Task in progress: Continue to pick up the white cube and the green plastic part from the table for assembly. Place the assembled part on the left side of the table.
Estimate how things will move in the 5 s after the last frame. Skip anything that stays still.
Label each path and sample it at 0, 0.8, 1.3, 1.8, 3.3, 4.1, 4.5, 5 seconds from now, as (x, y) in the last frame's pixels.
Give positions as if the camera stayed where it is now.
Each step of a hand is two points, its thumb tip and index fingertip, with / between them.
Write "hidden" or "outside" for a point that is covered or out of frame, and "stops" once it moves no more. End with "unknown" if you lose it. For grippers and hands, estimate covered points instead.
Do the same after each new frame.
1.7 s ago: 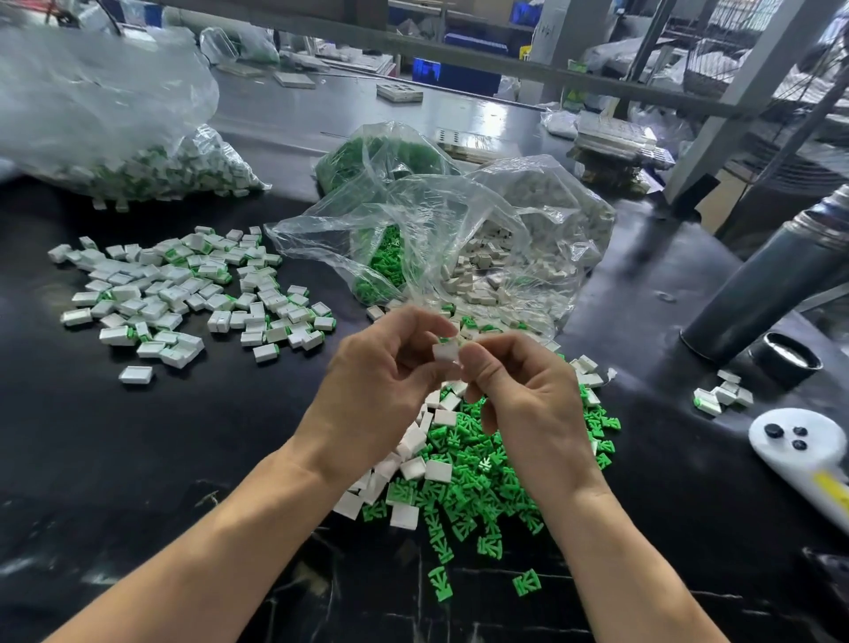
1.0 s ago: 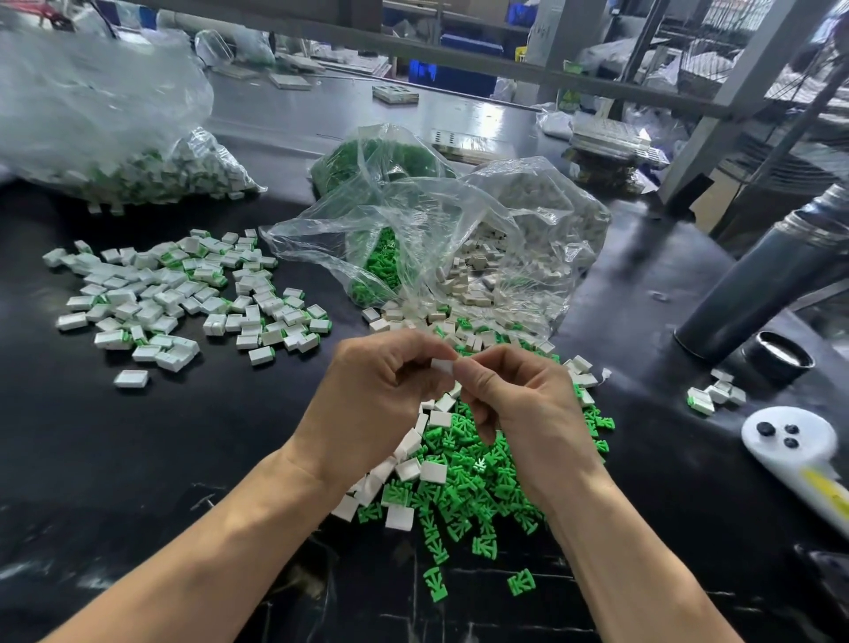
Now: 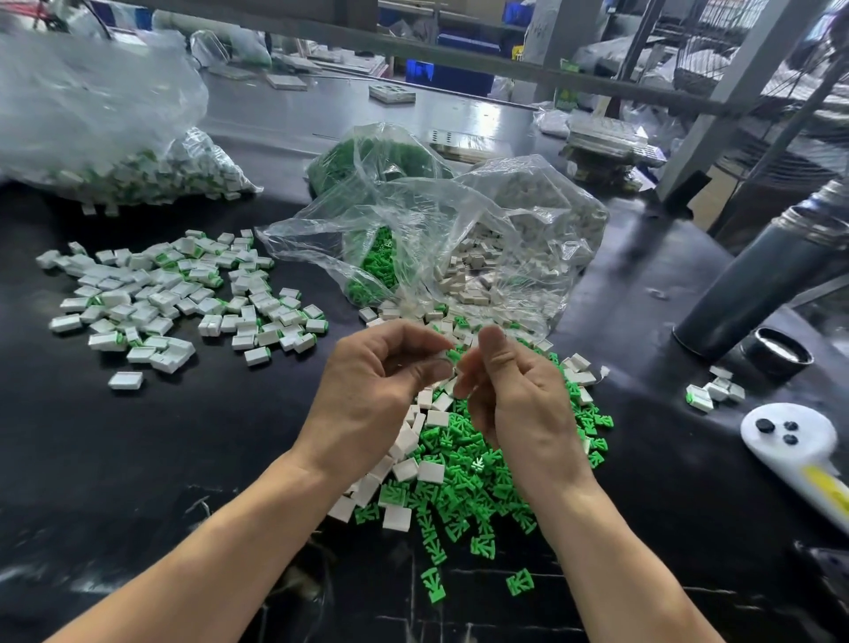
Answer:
white plastic cube: (442, 357) (460, 370) (457, 367) (453, 364) hidden (227, 345) stops
green plastic clip: (454, 354) (466, 369) (465, 366) (463, 364) hidden hidden hidden hidden
white plastic cube: hidden hidden hidden hidden hidden (405, 402) (399, 382) (428, 353)
left hand: (445, 369)/(451, 352) (461, 380)/(465, 374) (462, 375)/(464, 368) (460, 374)/(460, 367) (308, 335)/(303, 326) (400, 396)/(404, 396) (403, 375)/(403, 374) (421, 360)/(427, 343)
right hand: (492, 320)/(461, 378) (476, 329)/(411, 366) (473, 329)/(412, 377) (480, 324)/(422, 381) (489, 365)/(487, 370) (451, 395)/(465, 394) (462, 368)/(467, 365) (462, 353)/(467, 344)

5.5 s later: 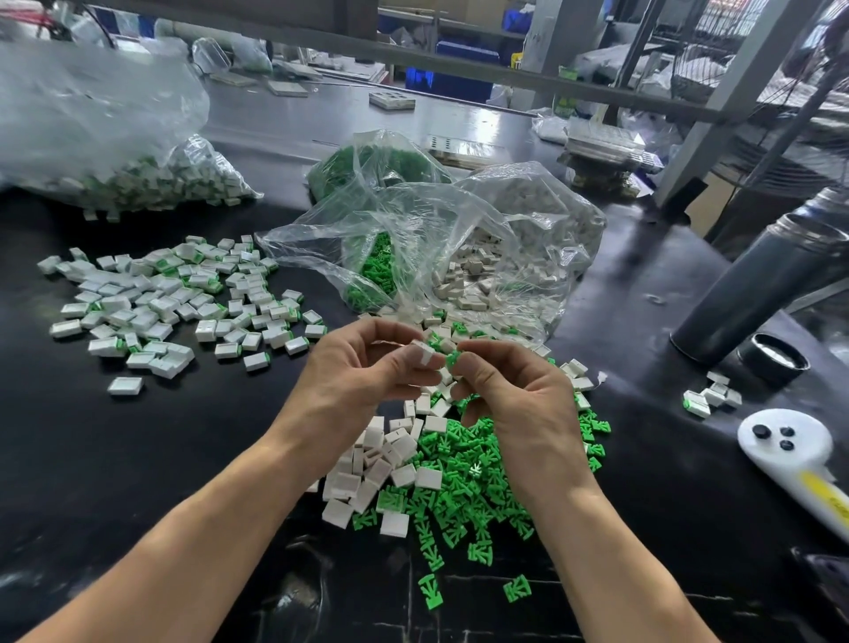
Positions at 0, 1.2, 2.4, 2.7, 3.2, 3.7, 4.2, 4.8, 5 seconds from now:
white plastic cube: (421, 353) (427, 365) (425, 365) (445, 370) (456, 382) (452, 381) (442, 374) (431, 365) (438, 377)
green plastic clip: (451, 358) (440, 363) (434, 368) (457, 368) (463, 378) hidden hidden hidden hidden
left hand: (421, 352)/(420, 343) (424, 374)/(428, 366) (422, 381)/(428, 372) (450, 379)/(448, 375) (466, 385)/(466, 382) (460, 391)/(466, 386) (452, 389)/(462, 386) (452, 379)/(442, 361) (458, 384)/(443, 373)
right hand: (460, 361)/(457, 353) (444, 371)/(446, 365) (448, 368)/(433, 367) (478, 332)/(432, 398) (474, 341)/(422, 399) (470, 347)/(419, 403) (469, 348)/(430, 415) (444, 361)/(444, 366) (448, 357)/(447, 370)

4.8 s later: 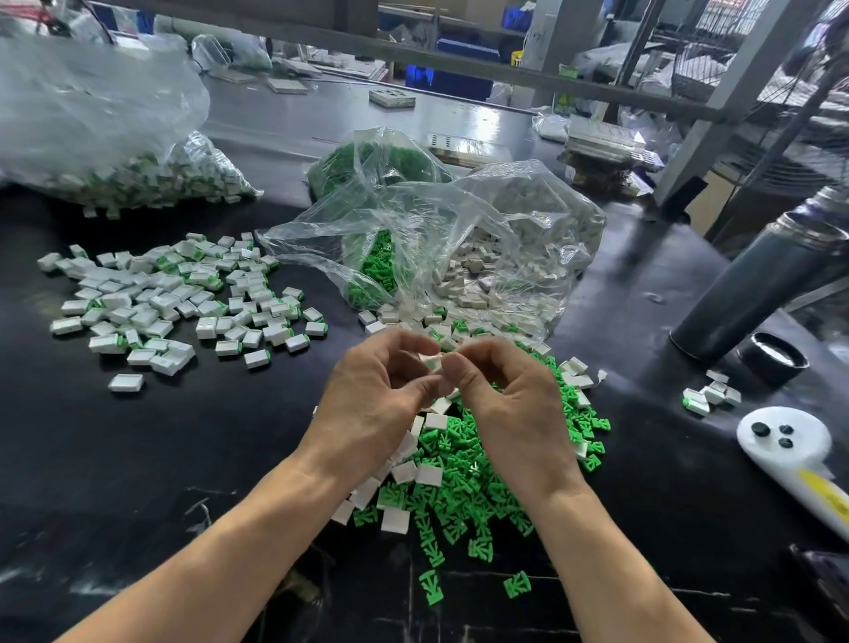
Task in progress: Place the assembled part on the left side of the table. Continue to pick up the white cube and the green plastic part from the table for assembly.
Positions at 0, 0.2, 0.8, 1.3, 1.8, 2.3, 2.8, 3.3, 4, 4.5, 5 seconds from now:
white plastic cube: (432, 362) (439, 374) hidden hidden (302, 350) stops
white plastic cube: hidden hidden hidden hidden (395, 377) (397, 368) (427, 351) (420, 353) (422, 352) (432, 354) (431, 364)
green plastic clip: hidden hidden hidden hidden hidden hidden (450, 348) (452, 349) (449, 352) (444, 354) (439, 367)
left hand: (452, 376)/(443, 359) (458, 381)/(444, 370) (324, 342)/(315, 335) (368, 362)/(385, 311) (402, 385)/(413, 362) (403, 382)/(417, 346) (427, 369)/(429, 342) (417, 352)/(425, 337) (424, 358)/(430, 346) (430, 352)/(437, 364) (430, 368)/(437, 361)
right hand: (445, 358)/(445, 363) (448, 355)/(448, 367) (490, 359)/(492, 371) (488, 367)/(500, 358) (480, 380)/(488, 358) (479, 367)/(484, 363) (451, 362)/(455, 340) (457, 359)/(455, 336) (447, 364)/(450, 342) (446, 362)/(443, 344) (440, 373)/(439, 365)

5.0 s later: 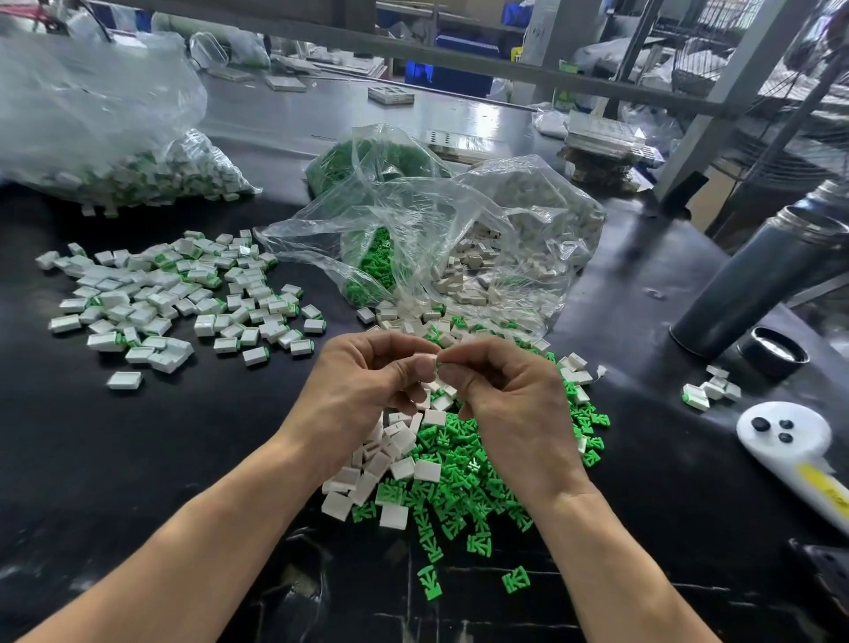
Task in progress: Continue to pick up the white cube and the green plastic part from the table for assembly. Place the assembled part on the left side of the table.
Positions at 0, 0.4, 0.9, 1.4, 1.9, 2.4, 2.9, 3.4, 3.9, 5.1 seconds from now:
white plastic cube: (430, 361) (432, 357) (430, 368) (435, 361) (459, 378) (465, 376) hidden hidden hidden hidden
green plastic clip: (438, 363) (440, 357) (438, 365) (453, 371) (470, 378) hidden hidden hidden (434, 350) hidden
left hand: (429, 364)/(435, 357) (433, 367)/(436, 356) (423, 376)/(433, 363) (432, 371)/(439, 359) (462, 379)/(461, 375) (470, 381)/(471, 383) (472, 381)/(469, 381) (469, 378)/(466, 376) (433, 356)/(433, 351) (313, 340)/(300, 323)
right hand: (438, 369)/(438, 361) (446, 359)/(444, 361) (443, 374)/(445, 376) (442, 366)/(439, 374) (482, 323)/(428, 380) (477, 342)/(418, 359) (482, 339)/(424, 364) (477, 338)/(422, 368) (440, 351)/(438, 352) (493, 368)/(493, 368)

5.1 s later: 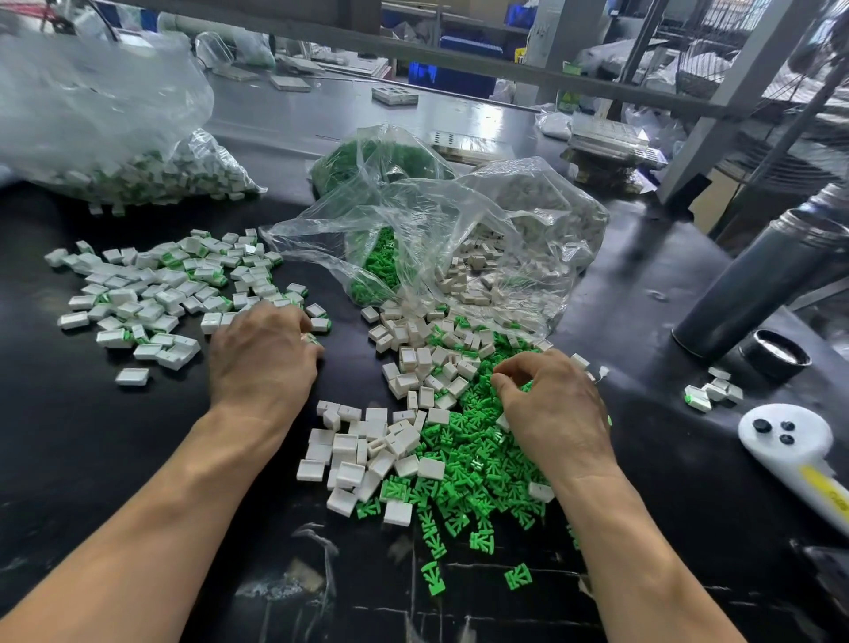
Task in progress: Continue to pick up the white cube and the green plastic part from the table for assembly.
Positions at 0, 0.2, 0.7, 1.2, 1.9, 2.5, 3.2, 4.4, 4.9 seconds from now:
white plastic cube: hidden hidden hidden (393, 356) (428, 345) (429, 352) (426, 358) (462, 372) (464, 371)
green plastic clip: hidden hidden hidden (480, 351) (446, 342) (442, 353) (437, 358) (474, 370) (470, 368)
left hand: (317, 338)/(305, 322) (322, 337)/(316, 320) (390, 374)/(404, 358) (387, 354)/(400, 342) (426, 345)/(429, 339) (426, 356)/(433, 354) (422, 366)/(427, 358) (462, 373)/(462, 369) (466, 373)/(462, 365)
right hand: (496, 368)/(496, 368) (478, 369)/(487, 367) (483, 368)/(488, 369) (483, 353)/(480, 338) (449, 354)/(457, 334) (444, 365)/(442, 348) (439, 367)/(440, 363) (482, 328)/(428, 383) (477, 329)/(424, 380)

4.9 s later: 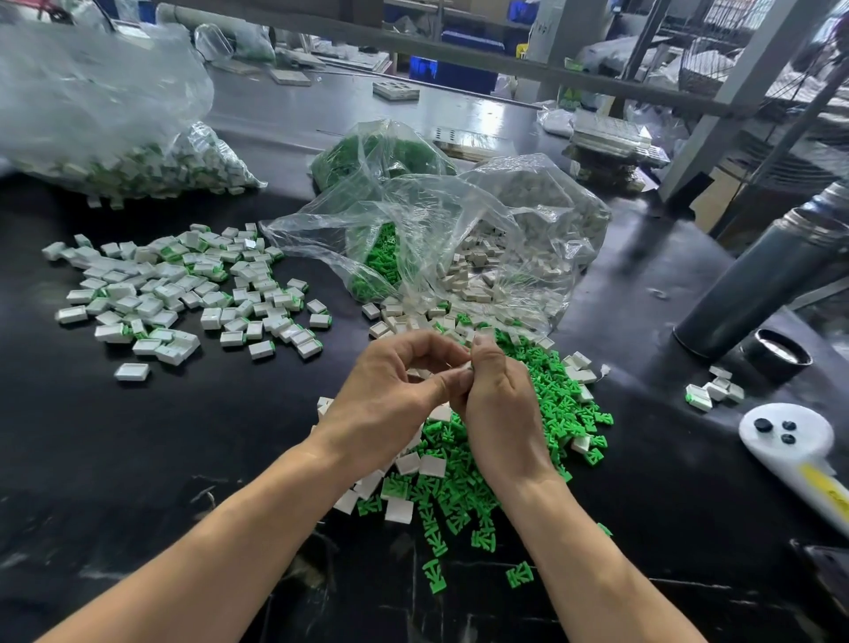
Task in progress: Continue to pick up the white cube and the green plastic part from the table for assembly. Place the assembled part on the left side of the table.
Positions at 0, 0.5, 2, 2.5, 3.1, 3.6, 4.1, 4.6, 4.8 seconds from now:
white plastic cube: (467, 369) (463, 364) (446, 351) (437, 355) (343, 334) (279, 319) hidden hidden hidden
green plastic clip: (473, 365) (469, 363) (457, 350) hidden hidden hidden hidden hidden hidden
left hand: (468, 370)/(465, 363) (464, 372)/(463, 361) (455, 357)/(450, 350) (450, 366)/(444, 348) (333, 329)/(325, 320) (299, 320)/(283, 307) (419, 377)/(408, 371) (417, 375)/(412, 367) (407, 369)/(407, 359)
right hand: (480, 326)/(427, 377) (475, 325)/(421, 364) (489, 311)/(441, 368) (453, 345)/(449, 352) (485, 349)/(485, 362) (497, 364)/(497, 368) (448, 386)/(466, 380) (456, 393)/(467, 389) (459, 389)/(470, 388)

